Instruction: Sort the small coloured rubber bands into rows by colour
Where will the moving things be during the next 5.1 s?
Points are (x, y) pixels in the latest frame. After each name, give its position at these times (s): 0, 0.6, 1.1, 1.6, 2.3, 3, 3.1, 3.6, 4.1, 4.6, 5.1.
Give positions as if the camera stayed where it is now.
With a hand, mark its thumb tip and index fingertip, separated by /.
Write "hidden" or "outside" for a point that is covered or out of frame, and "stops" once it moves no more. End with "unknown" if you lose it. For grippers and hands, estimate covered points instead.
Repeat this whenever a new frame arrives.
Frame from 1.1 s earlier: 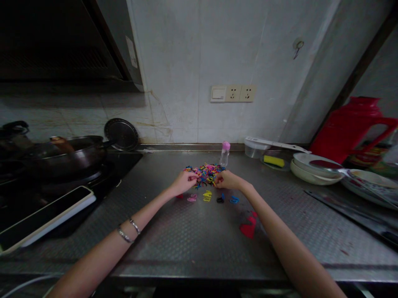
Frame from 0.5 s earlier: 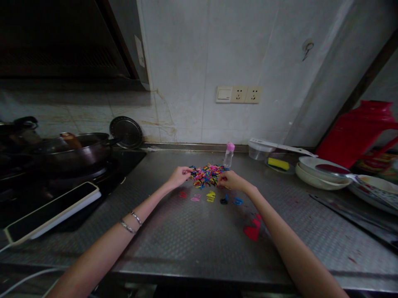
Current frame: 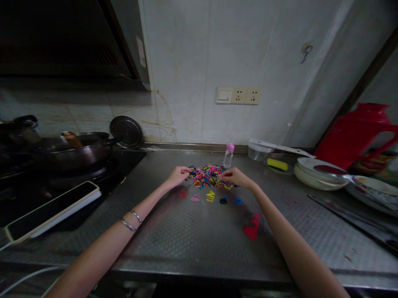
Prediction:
black rubber band: (221, 178) (228, 190) (225, 195) hidden hidden hidden hidden hidden hidden hidden hidden
black rubber band: hidden hidden hidden (190, 173) (196, 175) (229, 188) (229, 189) hidden hidden hidden hidden
yellow rubber band: hidden hidden hidden hidden hidden hidden hidden hidden hidden (230, 183) (211, 189)
left hand: (189, 174)/(192, 172) (188, 174)/(192, 172) (188, 175)/(192, 173) (188, 175)/(192, 174) (196, 178)/(199, 177) (228, 188)/(227, 189) (228, 188)/(227, 189) (212, 189)/(215, 192) (207, 188)/(208, 188) (190, 176)/(190, 176) (193, 185)/(195, 184)
right hand: (220, 179)/(220, 181) (231, 192)/(231, 194) (229, 193)/(226, 193) (231, 192)/(229, 194) (238, 191)/(238, 194) (238, 183)/(237, 186) (238, 184)/(237, 187) (235, 187)/(230, 185) (234, 186)/(231, 187) (232, 184)/(231, 187) (214, 188)/(213, 192)

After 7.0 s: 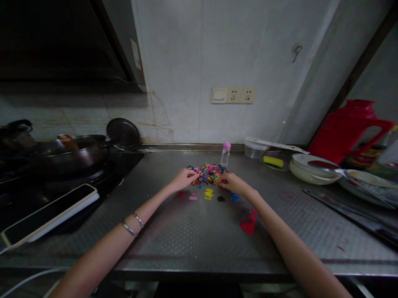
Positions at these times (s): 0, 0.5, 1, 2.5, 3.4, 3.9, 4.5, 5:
red rubber band: (220, 183) (205, 182) (180, 191) hidden hidden hidden hidden hidden
pink rubber band: (198, 175) (183, 166) (180, 167) hidden hidden hidden hidden hidden
black rubber band: hidden hidden hidden (181, 176) (220, 195) hidden hidden hidden
left hand: (200, 175)/(198, 181) (182, 162)/(185, 169) (179, 162)/(182, 170) (181, 177)/(181, 178) (217, 193)/(220, 196) (209, 187)/(210, 189) (188, 174)/(189, 176) (187, 173)/(187, 175)
right hand: (221, 184)/(219, 186) (207, 184)/(206, 186) (185, 191)/(182, 192) (229, 183)/(227, 183) (234, 180)/(232, 180) (235, 180)/(231, 176) (227, 182)/(224, 180) (227, 181)/(227, 182)

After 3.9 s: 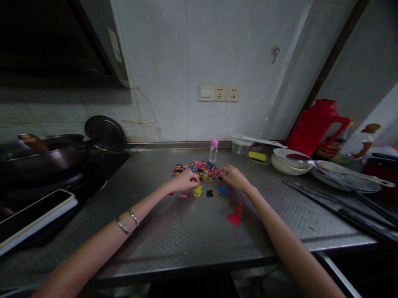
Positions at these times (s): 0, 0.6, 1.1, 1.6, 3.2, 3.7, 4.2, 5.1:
blue rubber band: hidden hidden hidden hidden (171, 175) (188, 173) (221, 186) hidden
left hand: (198, 184)/(199, 186) (177, 172)/(178, 174) (175, 172)/(176, 174) (173, 172)/(174, 174) (171, 176)/(172, 176) (189, 173)/(189, 175) (218, 187)/(219, 187) (188, 171)/(189, 172)
right hand: (223, 175)/(219, 172) (215, 178)/(212, 176) (215, 177)/(215, 178) (217, 174)/(216, 176) (208, 171)/(207, 172) (215, 170)/(213, 171) (219, 175)/(214, 176) (218, 178)/(212, 179)

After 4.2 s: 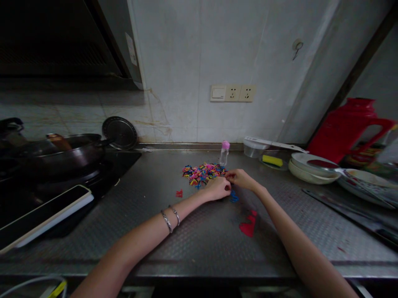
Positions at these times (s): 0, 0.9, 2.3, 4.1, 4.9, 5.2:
pink rubber band: hidden (197, 172) (196, 183) hidden hidden hidden
blue rubber band: hidden hidden hidden (206, 178) (230, 189) hidden
left hand: (229, 192)/(229, 192) (197, 173)/(198, 174) (197, 185)/(197, 186) (204, 180)/(204, 184) (227, 187)/(227, 190) (214, 178)/(216, 181)

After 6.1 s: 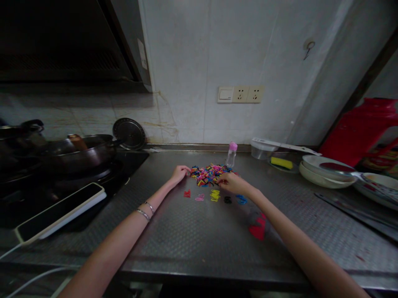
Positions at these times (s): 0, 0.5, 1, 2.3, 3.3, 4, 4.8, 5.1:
pink rubber band: (218, 183) (202, 186) hidden hidden hidden hidden hidden hidden
black rubber band: hidden hidden hidden hidden hidden (195, 177) (229, 195) hidden
left hand: (185, 172)/(191, 172) (186, 171)/(191, 172) (186, 171)/(191, 172) (193, 172)/(194, 173) (198, 183)/(197, 183) (195, 179)/(195, 180) (227, 194)/(230, 195) (221, 188)/(224, 189)
right hand: (222, 185)/(217, 186) (209, 186)/(203, 185) (221, 181)/(214, 181) (226, 180)/(221, 181) (231, 179)/(227, 179) (231, 180)/(227, 181) (231, 182)/(226, 181) (232, 185)/(226, 182)

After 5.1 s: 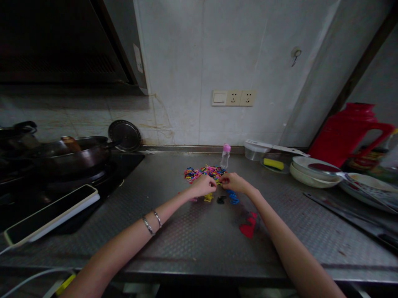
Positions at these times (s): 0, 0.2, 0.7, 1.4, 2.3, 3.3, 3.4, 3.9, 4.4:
yellow rubber band: (220, 183) (220, 183) (217, 180) (208, 186) hidden hidden hidden hidden hidden
red rubber band: hidden hidden hidden hidden (192, 180) (182, 186) hidden hidden hidden
red rubber band: hidden hidden hidden hidden hidden hidden (196, 181) (189, 182) (182, 181)
left hand: (214, 188)/(217, 189) (205, 179)/(205, 180) (194, 176)/(195, 177) (195, 187)/(195, 187) (191, 182)/(192, 184) (180, 185)/(183, 186) (180, 183)/(184, 183) (180, 181)/(184, 180) (177, 178)/(180, 179)
right hand: (225, 186)/(220, 183) (225, 185)/(220, 183) (222, 182)/(217, 180) (214, 186)/(207, 185) (216, 185)/(209, 183) (201, 183)/(197, 182) (198, 183)/(194, 183) (193, 182)/(189, 183) (187, 185)/(180, 182)

